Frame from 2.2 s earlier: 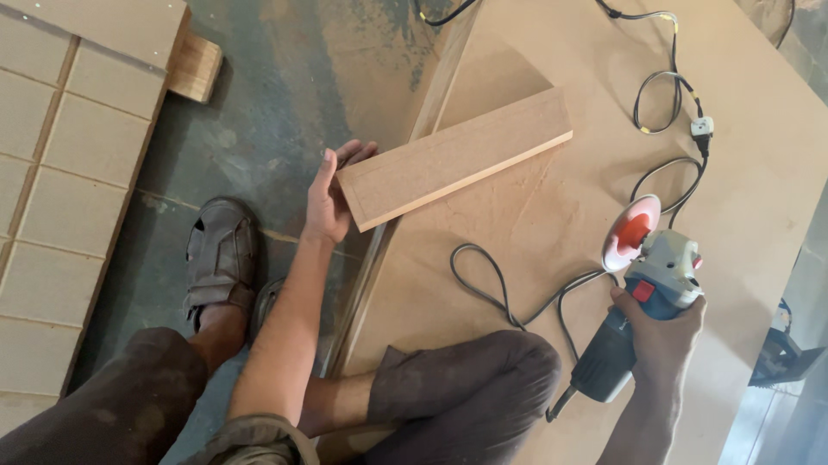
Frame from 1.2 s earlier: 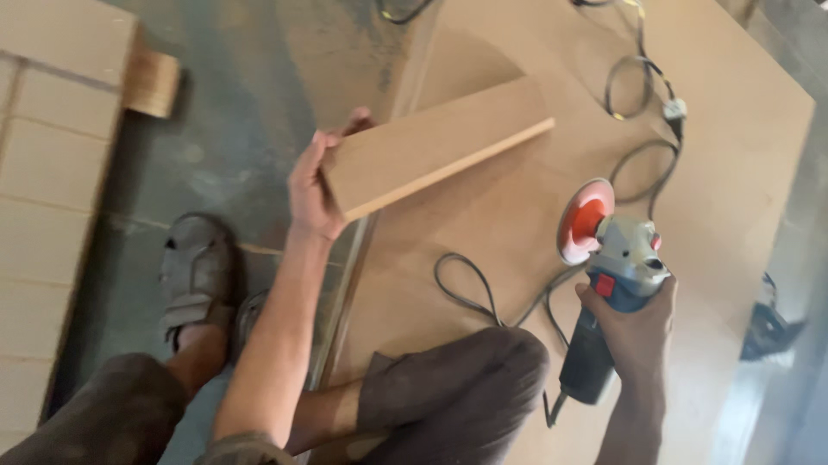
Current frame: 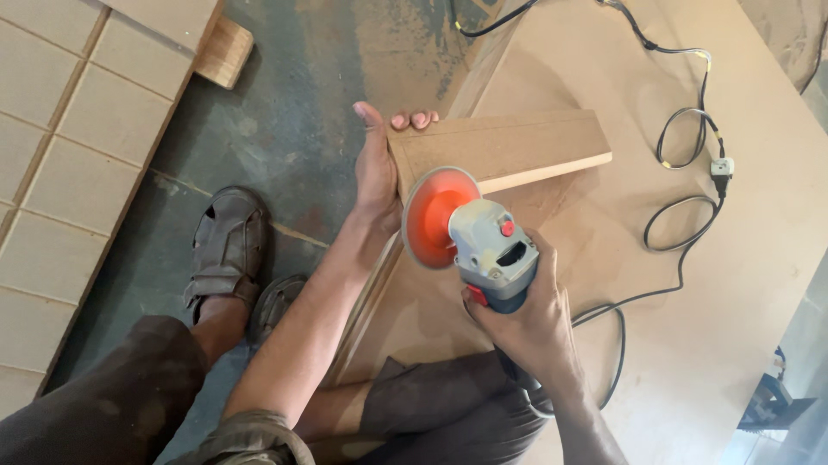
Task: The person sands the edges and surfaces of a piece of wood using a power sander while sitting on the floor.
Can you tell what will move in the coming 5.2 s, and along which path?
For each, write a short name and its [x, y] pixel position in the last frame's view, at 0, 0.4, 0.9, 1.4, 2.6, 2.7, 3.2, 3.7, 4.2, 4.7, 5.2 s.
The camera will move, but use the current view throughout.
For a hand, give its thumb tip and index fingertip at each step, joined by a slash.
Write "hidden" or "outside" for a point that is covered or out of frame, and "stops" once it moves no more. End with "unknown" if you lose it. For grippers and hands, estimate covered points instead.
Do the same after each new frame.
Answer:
light brown wooden plank: [502, 152] [505, 154] [504, 156] [506, 159] [500, 146] [497, 147] [498, 148] [490, 159] [495, 169] [495, 191] [515, 209]
blue power sander with orange disc: [497, 278] [542, 261] [504, 269] [592, 236] [513, 251] [502, 246] [527, 237] [629, 227] [675, 275] [702, 363] [701, 374]
left hand: [356, 109]/[399, 131] [359, 109]/[399, 130] [357, 114]/[398, 134] [358, 110]/[397, 132] [356, 97]/[396, 113] [357, 99]/[398, 115] [355, 98]/[395, 116] [347, 101]/[385, 123] [417, 136]/[413, 122] [417, 230]/[395, 211] [432, 251]/[426, 228]
right hand: [467, 294]/[524, 229] [504, 277]/[564, 228] [475, 286]/[534, 225] [563, 246]/[614, 221] [474, 271]/[534, 208] [465, 267]/[525, 204] [494, 256]/[551, 210] [601, 237]/[643, 223] [645, 279]/[683, 269] [666, 353]/[714, 350] [665, 365]/[712, 360]

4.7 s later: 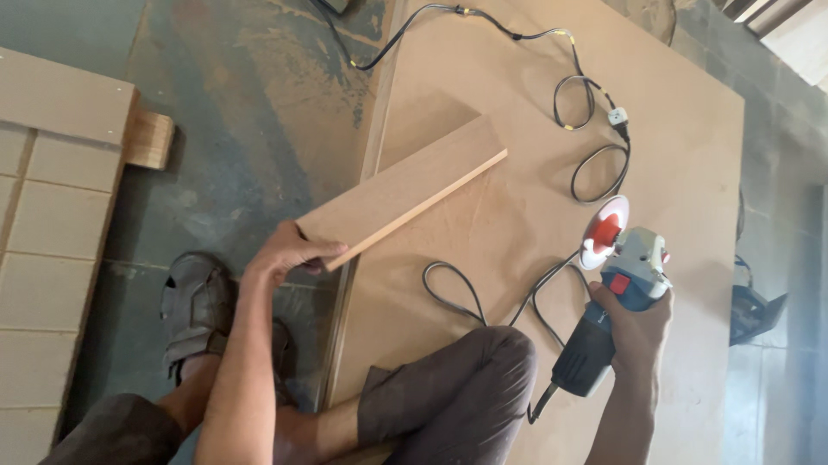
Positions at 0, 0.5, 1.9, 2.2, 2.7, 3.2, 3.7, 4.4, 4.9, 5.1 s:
light brown wooden plank: [406, 191] [430, 201] [479, 203] [471, 195] [464, 196] [447, 190] [449, 168] [302, 153] stops
blue power sander with orange disc: [627, 284] [627, 295] [678, 377] [673, 364] [660, 356] [646, 350] [664, 352] [502, 298] [401, 292] [399, 287]
left hand: [342, 248]/[326, 238] [365, 263]/[359, 244] [450, 249]/[475, 247] [436, 242]/[462, 249] [434, 251]/[440, 226] [362, 189]/[405, 202] [443, 235]/[453, 231] [305, 174]/[345, 175] [331, 184]/[365, 178] [338, 190]/[370, 181]
right hand: [593, 286]/[637, 269] [592, 297]/[635, 278] [642, 372]/[696, 362] [634, 359]/[691, 349] [622, 355]/[674, 343] [609, 353]/[660, 338] [624, 352]/[684, 336] [467, 327]/[522, 270] [378, 318]/[417, 253] [379, 312]/[414, 249]

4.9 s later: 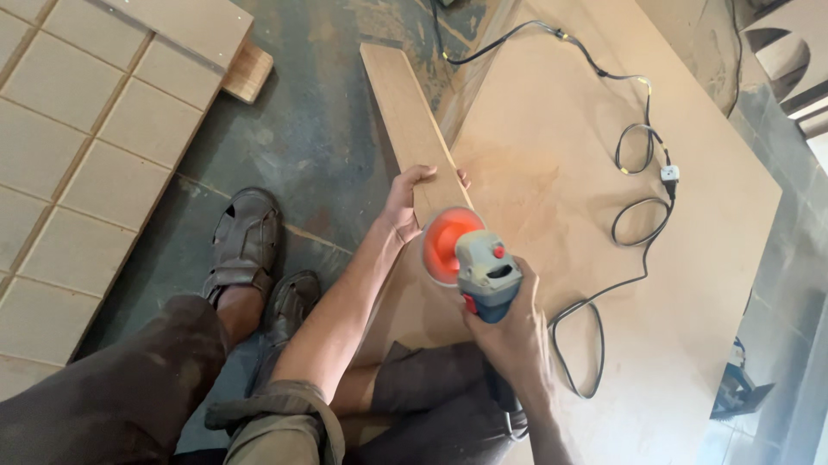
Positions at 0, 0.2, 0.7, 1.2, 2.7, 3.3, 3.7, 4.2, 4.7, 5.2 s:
light brown wooden plank: [415, 134] [416, 133] [418, 134] [420, 134] [414, 121] [406, 100] [399, 92] [401, 92] [393, 89] [392, 90]
blue power sander with orange disc: [489, 287] [486, 282] [534, 286] [487, 284] [518, 263] [651, 135] [515, 231] [471, 227] [516, 223] [467, 230]
left hand: [431, 169]/[461, 174] [434, 177]/[461, 177] [431, 176]/[463, 174] [433, 181]/[462, 178] [438, 163]/[465, 160] [414, 126]/[446, 126] [411, 121]/[446, 123] [415, 126]/[448, 128] [406, 125]/[437, 121] [408, 129]/[440, 127]
right hand: [461, 305]/[513, 256] [461, 300]/[511, 251] [503, 301]/[559, 265] [464, 303]/[512, 255] [493, 280]/[545, 244] [607, 164]/[689, 109] [492, 251]/[547, 202] [445, 249]/[499, 199] [489, 240]/[541, 206] [443, 250]/[494, 204]

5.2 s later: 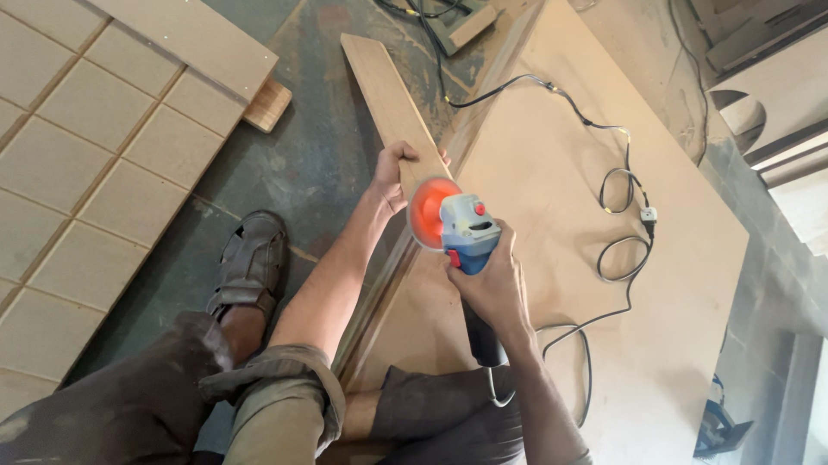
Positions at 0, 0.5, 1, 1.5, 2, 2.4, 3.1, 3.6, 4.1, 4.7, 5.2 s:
blue power sander with orange disc: [471, 244] [498, 239] [486, 243] [483, 237] [498, 243] [471, 244] [502, 242] [463, 245] [507, 244] [463, 247] [509, 245]
right hand: [448, 263]/[496, 220] [477, 254]/[521, 219] [464, 263]/[510, 224] [463, 256]/[506, 217] [474, 260]/[519, 227] [451, 263]/[496, 223] [479, 260]/[522, 229] [442, 263]/[485, 222] [484, 260]/[528, 235] [442, 267]/[485, 223] [485, 262]/[527, 237]

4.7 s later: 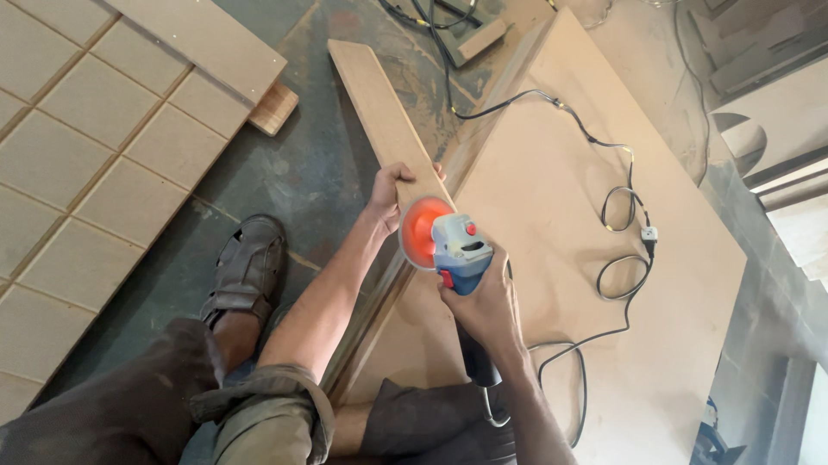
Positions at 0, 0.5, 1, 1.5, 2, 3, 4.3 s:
light brown wooden plank: [391, 128] [389, 129] [387, 130] [386, 129] [386, 131] [389, 136] [410, 107]
blue power sander with orange disc: [463, 264] [508, 262] [482, 261] [478, 261] [497, 263] [510, 269] [523, 287]
left hand: [410, 176]/[438, 171] [406, 171]/[434, 164] [406, 171]/[435, 167] [405, 171]/[433, 167] [404, 173]/[433, 170] [405, 181]/[433, 174] [408, 178]/[446, 153]
right hand: [442, 283]/[486, 240] [484, 278]/[526, 255] [457, 278]/[504, 243] [455, 277]/[501, 242] [472, 279]/[520, 248] [483, 283]/[528, 262] [492, 300]/[546, 275]

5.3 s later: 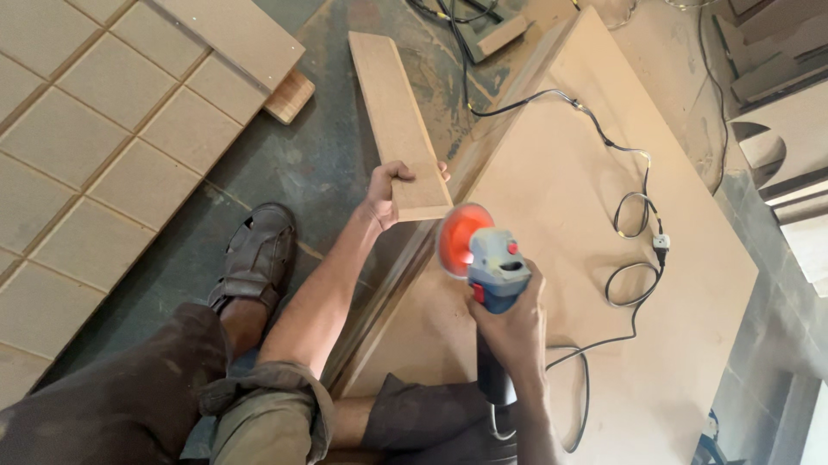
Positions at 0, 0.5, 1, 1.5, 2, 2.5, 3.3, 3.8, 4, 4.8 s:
light brown wooden plank: [401, 125] [400, 126] [406, 129] [449, 170] [426, 150] [464, 176] [481, 207] [484, 187] [483, 185] [475, 186]
blue power sander with orange disc: [498, 280] [456, 266] [533, 284] [651, 331] [655, 345] [669, 347] [575, 307] [479, 271] [464, 255] [559, 245]
left hand: [409, 172]/[441, 167] [409, 174]/[441, 170] [414, 180]/[444, 174] [503, 241]/[486, 259] [395, 103]/[361, 102] [406, 144]/[420, 149] [393, 157]/[390, 166] [374, 109]/[383, 148] [380, 103]/[386, 142] [378, 106]/[380, 140]
right hand: [469, 295]/[521, 257] [433, 286]/[479, 243] [501, 294]/[550, 277] [613, 330]/[667, 330] [619, 341]/[667, 344] [633, 341]/[688, 347] [542, 316]/[600, 291] [455, 292]/[507, 243] [443, 276]/[501, 232] [539, 259]/[585, 243]

